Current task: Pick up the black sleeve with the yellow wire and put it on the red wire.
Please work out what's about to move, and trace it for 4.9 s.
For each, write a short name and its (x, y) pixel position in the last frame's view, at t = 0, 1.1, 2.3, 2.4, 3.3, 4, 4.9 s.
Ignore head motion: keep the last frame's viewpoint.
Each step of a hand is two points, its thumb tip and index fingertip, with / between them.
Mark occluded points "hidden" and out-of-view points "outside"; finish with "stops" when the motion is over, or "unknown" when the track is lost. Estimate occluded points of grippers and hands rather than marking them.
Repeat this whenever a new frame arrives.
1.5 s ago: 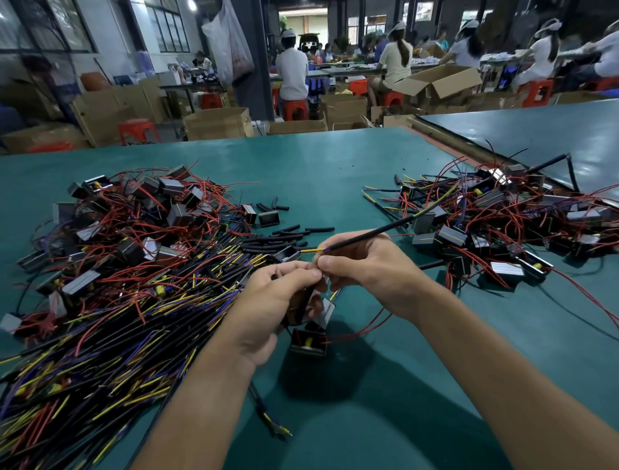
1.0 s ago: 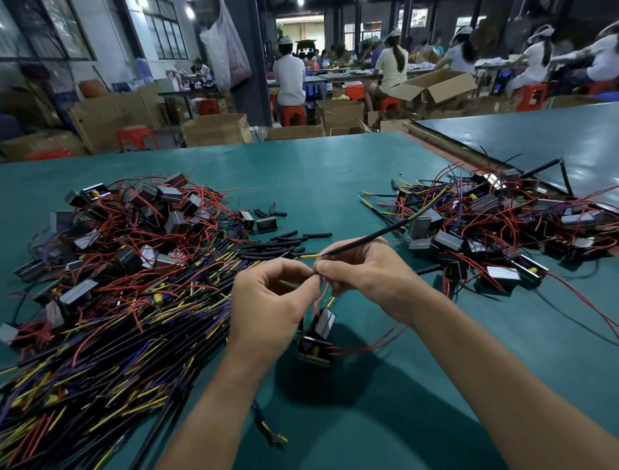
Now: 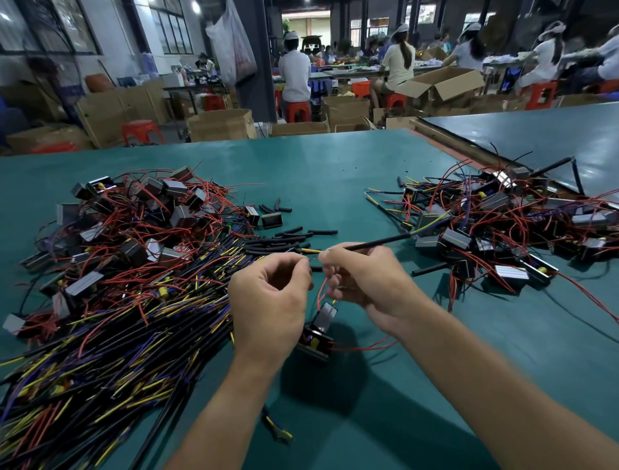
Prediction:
black sleeved cable with yellow and purple wires: (377, 242) (344, 250) hidden hidden (360, 231) (385, 218) (376, 217)
pair of small metal modules with red wires: (317, 337) (318, 337) (312, 336) (309, 338) (310, 338) (320, 329) (331, 324)
left hand: (304, 259)/(312, 264) (316, 265)/(322, 268) (318, 270)/(320, 278) (314, 271)/(316, 282) (334, 288)/(331, 290) (299, 270)/(290, 259) (327, 278)/(317, 261)
right hand: (315, 258)/(321, 261) (319, 259)/(321, 270) (322, 266)/(323, 268) (321, 268)/(322, 269) (331, 255)/(333, 259) (343, 235)/(353, 233) (329, 250)/(341, 242)

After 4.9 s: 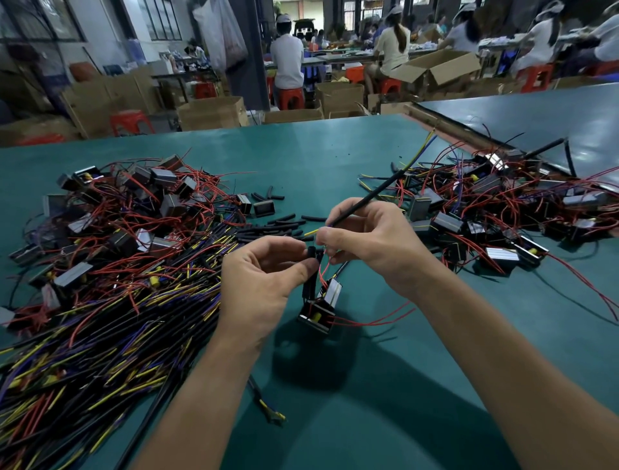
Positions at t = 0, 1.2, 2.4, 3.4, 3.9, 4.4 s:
black sleeved cable with yellow and purple wires: (366, 201) (369, 195) (377, 204) (378, 208) stops
left hand: (317, 263)/(307, 247) (320, 257)/(321, 258) (312, 250)/(319, 247) (314, 252)/(314, 244) (321, 257)/(306, 246) (309, 247)/(308, 249)
right hand: (319, 235)/(330, 227) (319, 233)/(324, 230) (317, 241)/(324, 236) (321, 241)/(324, 250) stops

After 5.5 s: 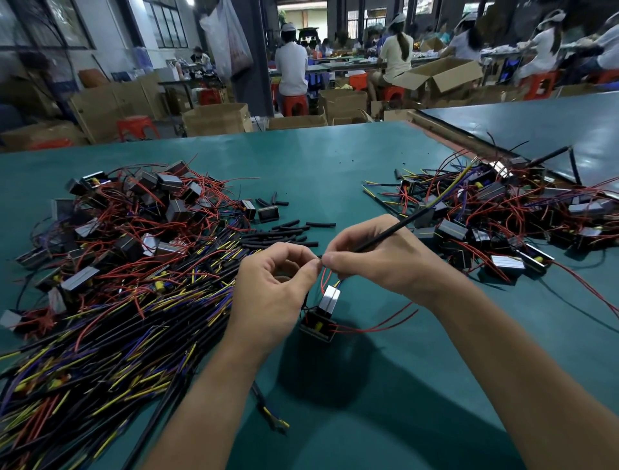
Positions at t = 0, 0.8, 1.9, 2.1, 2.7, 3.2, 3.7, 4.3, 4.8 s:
black sleeved cable with yellow and purple wires: (392, 230) (381, 248) (387, 244) (391, 237) (399, 234) (399, 235) (399, 251) (389, 258) (379, 243)
left hand: (318, 262)/(320, 268) (323, 266)/(321, 280) (311, 263)/(306, 277) (315, 262)/(310, 278) (329, 269)/(322, 282) (321, 274)/(319, 285) (340, 274)/(332, 282) (332, 283)/(326, 294) (318, 258)/(322, 266)
right hand: (323, 259)/(326, 266) (323, 266)/(324, 270) (321, 263)/(326, 278) (318, 255)/(324, 272) (327, 270)/(332, 279) (327, 272)/(330, 280) (329, 266)/(329, 270) (324, 269)/(327, 274) (325, 253)/(319, 248)

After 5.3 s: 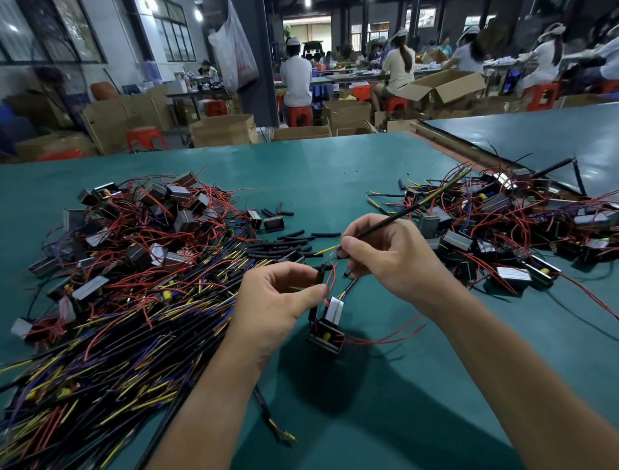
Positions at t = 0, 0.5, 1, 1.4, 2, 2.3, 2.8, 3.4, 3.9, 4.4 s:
black sleeved cable with yellow and purple wires: (385, 223) (385, 226) (374, 222) (362, 228) (281, 209) (283, 207) (282, 207) (266, 221) (276, 221) (280, 209)
pair of small metal modules with red wires: (328, 329) (328, 328) (325, 329) (322, 333) (327, 341) (327, 341) (331, 340) (336, 343) (334, 346) (340, 356)
left hand: (328, 293)/(324, 280) (335, 279)/(337, 267) (323, 267)/(321, 260) (319, 265)/(320, 249) (299, 254)/(302, 252) (304, 254)/(303, 251) (300, 253)/(303, 249) (295, 252)/(303, 257) (303, 254)/(309, 257) (291, 254)/(301, 254)
right hand: (341, 242)/(345, 245) (333, 250)/(338, 246) (335, 244)/(341, 234) (328, 253)/(333, 238) (314, 293)/(307, 301) (304, 297)/(310, 309) (308, 276)/(311, 287) (312, 274)/(319, 289) (308, 277)/(311, 301) (301, 285)/(301, 301)

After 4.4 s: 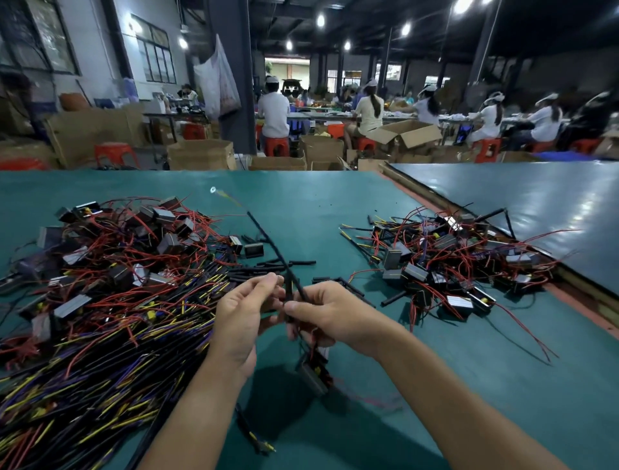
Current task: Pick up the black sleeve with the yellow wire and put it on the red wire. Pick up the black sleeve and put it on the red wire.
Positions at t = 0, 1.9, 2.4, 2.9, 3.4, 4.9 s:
black sleeved cable with yellow and purple wires: (268, 239) (366, 257) stops
pair of small metal modules with red wires: hidden (112, 276) (160, 273) (244, 198) (322, 333) (334, 398)
right hand: (283, 307)/(283, 321) (111, 282)/(117, 261) (147, 279)/(150, 272) (235, 197)/(240, 184) (326, 312)/(310, 309) (296, 336)/(308, 339)

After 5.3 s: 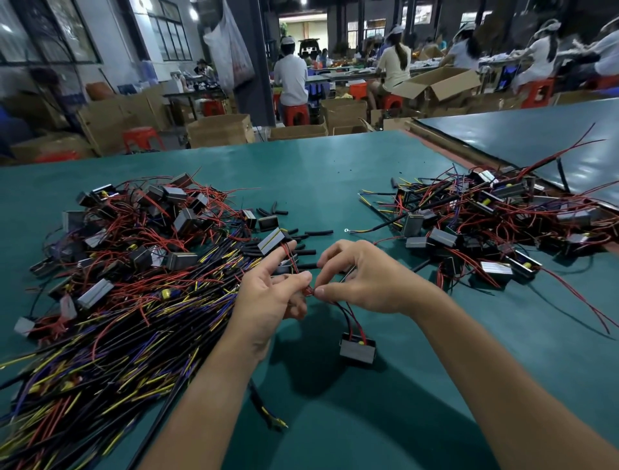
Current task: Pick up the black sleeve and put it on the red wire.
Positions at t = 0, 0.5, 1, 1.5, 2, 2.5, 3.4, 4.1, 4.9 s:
pair of small metal modules with red wires: (357, 349) (321, 338) (317, 334) (320, 336) (319, 331) (317, 333) (316, 345) (320, 337) (312, 339)
left hand: (309, 272)/(299, 240) (310, 268)/(305, 245) (318, 277)/(315, 263) (322, 280)/(327, 278) (316, 272)/(313, 273) (317, 267)/(319, 270) (318, 269)/(319, 272) (310, 269)/(310, 269) (318, 275)/(312, 267)
right hand: (312, 292)/(314, 292) (322, 276)/(327, 282) (325, 275)/(329, 280) (328, 280)/(327, 272) (327, 274)/(331, 280) (320, 274)/(324, 276) (324, 282)/(330, 277) (330, 245)/(331, 254) (321, 244)/(314, 244)

